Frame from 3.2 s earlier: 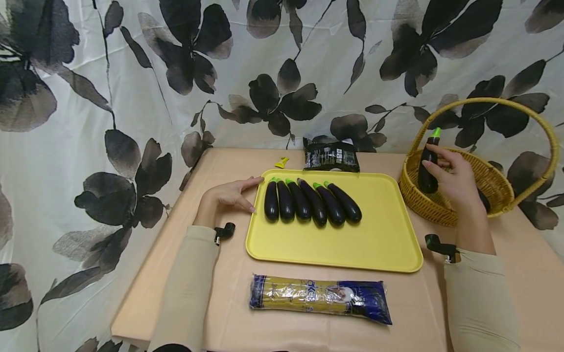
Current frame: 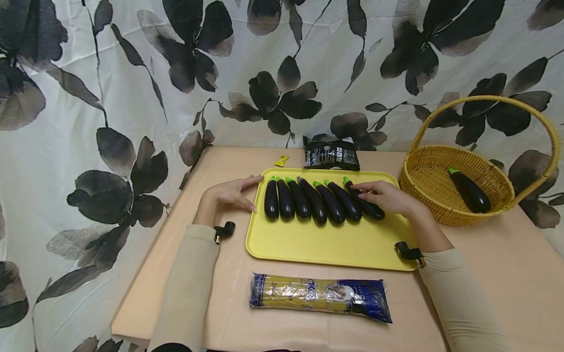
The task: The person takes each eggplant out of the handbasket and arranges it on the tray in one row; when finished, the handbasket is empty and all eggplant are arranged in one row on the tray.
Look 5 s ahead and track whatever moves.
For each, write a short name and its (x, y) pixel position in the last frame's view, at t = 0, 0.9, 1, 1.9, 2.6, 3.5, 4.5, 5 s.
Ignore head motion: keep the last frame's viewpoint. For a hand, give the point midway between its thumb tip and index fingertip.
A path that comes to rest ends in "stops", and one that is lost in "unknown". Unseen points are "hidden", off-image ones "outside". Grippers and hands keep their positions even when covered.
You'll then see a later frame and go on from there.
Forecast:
right hand: (356, 191) (358, 192) (358, 192) (358, 193) (362, 185) (427, 152) (449, 172) (453, 180)

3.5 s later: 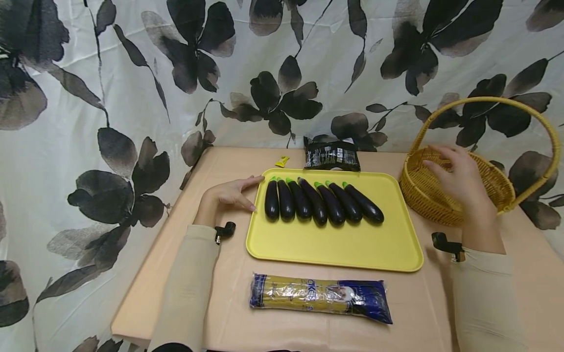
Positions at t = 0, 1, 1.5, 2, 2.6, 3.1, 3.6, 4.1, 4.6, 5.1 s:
dark purple eggplant: hidden (463, 187) (465, 192) (462, 184) (457, 173) (448, 167) (430, 166) (402, 173) (386, 185) (381, 190)
right hand: (428, 151) (450, 172) (454, 180) unknown

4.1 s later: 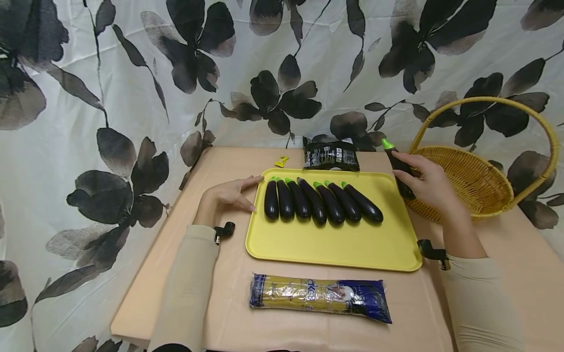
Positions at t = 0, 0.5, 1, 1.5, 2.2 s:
dark purple eggplant: (401, 172) (385, 184) (380, 190) (376, 196) (376, 202)
right hand: (394, 162) (376, 174) (371, 180) (366, 186) (366, 190)

